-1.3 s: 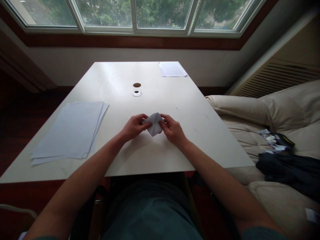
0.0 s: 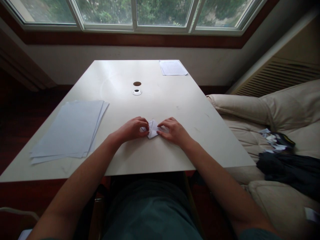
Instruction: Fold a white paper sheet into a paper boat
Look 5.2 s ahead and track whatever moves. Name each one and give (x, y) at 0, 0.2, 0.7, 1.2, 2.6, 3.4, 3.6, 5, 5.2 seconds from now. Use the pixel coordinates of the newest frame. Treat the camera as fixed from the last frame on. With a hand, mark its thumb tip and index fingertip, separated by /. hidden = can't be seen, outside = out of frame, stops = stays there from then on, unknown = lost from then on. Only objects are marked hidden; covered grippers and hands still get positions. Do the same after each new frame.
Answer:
folded white paper boat: (153, 129) (152, 129) (153, 127) (153, 129) (155, 123) (157, 123) (155, 123) stops
left hand: (148, 133)/(150, 133) (148, 134)/(148, 134) (151, 134)/(151, 129) (143, 135)/(152, 133) (150, 123)/(153, 121) (151, 124)/(152, 126) (152, 125)/(152, 128) (152, 126)/(158, 118) (152, 126)/(158, 119)
right hand: (158, 132)/(157, 128) (159, 132)/(157, 131) (160, 129)/(157, 127) (159, 133)/(157, 129) (161, 124)/(159, 121) (159, 126)/(158, 119) (159, 123)/(159, 119) (158, 127)/(156, 118) (158, 127)/(157, 119)

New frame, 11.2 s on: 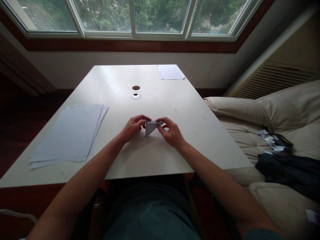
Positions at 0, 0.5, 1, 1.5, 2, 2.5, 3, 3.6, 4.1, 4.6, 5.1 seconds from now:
left hand: (148, 121)/(151, 121) (148, 124)/(149, 122) (144, 122)/(145, 120) (142, 121)/(142, 118) (147, 122)/(148, 117) (149, 122)/(149, 120) (148, 123)/(149, 121) (145, 125)/(148, 124) (145, 131)/(148, 128) (146, 134)/(149, 130) (147, 136)/(150, 130)
right hand: (159, 127)/(156, 122) (155, 131)/(154, 123) (156, 129)/(158, 122) (157, 128)/(157, 120) (160, 124)/(159, 117) (160, 124)/(159, 121) (160, 125)/(160, 120) (159, 128)/(158, 123) (156, 134)/(153, 128) stops

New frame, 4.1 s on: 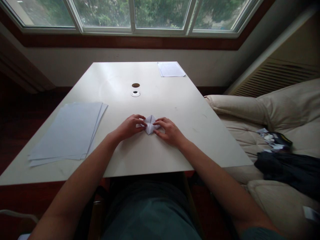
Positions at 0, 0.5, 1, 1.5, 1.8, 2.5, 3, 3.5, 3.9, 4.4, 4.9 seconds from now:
left hand: (145, 129)/(148, 126) (146, 132)/(149, 128) (147, 134)/(150, 128) (148, 133)/(150, 128) (147, 133)/(150, 128) (148, 131)/(151, 128) (147, 127)/(150, 119) (147, 128)/(149, 129) (147, 127)/(149, 129) (146, 124)/(147, 127) (148, 126)/(151, 122)
right hand: (156, 132)/(153, 126) (154, 134)/(152, 127) (154, 133)/(153, 127) (153, 133)/(153, 127) (154, 133)/(153, 127) (154, 132)/(153, 126) (157, 129)/(155, 117) (158, 131)/(155, 128) (158, 127)/(156, 125) (155, 129)/(156, 120) (157, 131)/(156, 117)

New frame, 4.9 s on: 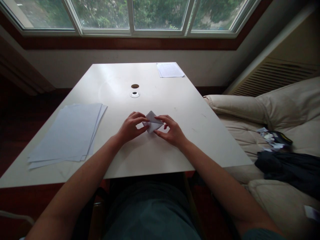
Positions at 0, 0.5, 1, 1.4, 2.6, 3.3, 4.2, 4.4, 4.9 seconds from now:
folded white paper boat: (152, 123) (152, 123) (150, 124) (151, 123) (151, 127) (151, 127) (152, 128) stops
left hand: (147, 126)/(150, 122) (149, 129)/(152, 115) (148, 129)/(151, 115) (147, 125)/(148, 114) (147, 124)/(148, 118) (149, 133)/(151, 128) (149, 123)/(149, 125) (151, 125)/(151, 126) (150, 125)/(150, 122)
right hand: (156, 131)/(155, 117) (156, 130)/(155, 120) (156, 131)/(154, 120) (158, 127)/(158, 116) (159, 128)/(155, 120) (159, 133)/(152, 126) (157, 125)/(155, 121) stops

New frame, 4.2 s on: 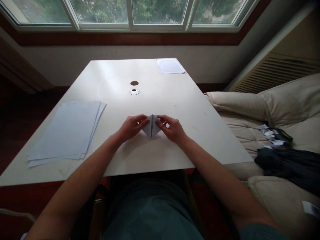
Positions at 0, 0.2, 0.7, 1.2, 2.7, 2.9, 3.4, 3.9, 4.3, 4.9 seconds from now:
left hand: (149, 121)/(149, 123) (151, 123)/(150, 124) (149, 123)/(150, 120) (147, 130)/(153, 122) (149, 131)/(150, 126) (149, 130)/(152, 120) (149, 127)/(151, 125) (152, 127)/(150, 127) (148, 124)/(145, 124) (141, 126)/(136, 125)
right hand: (157, 123)/(154, 118) (156, 124)/(154, 119) (156, 124)/(155, 119) (158, 121)/(159, 114) (156, 132)/(152, 129) (156, 131)/(153, 128) (155, 126)/(153, 126) (155, 127)/(153, 126) (161, 123)/(160, 123) (164, 125)/(165, 124)

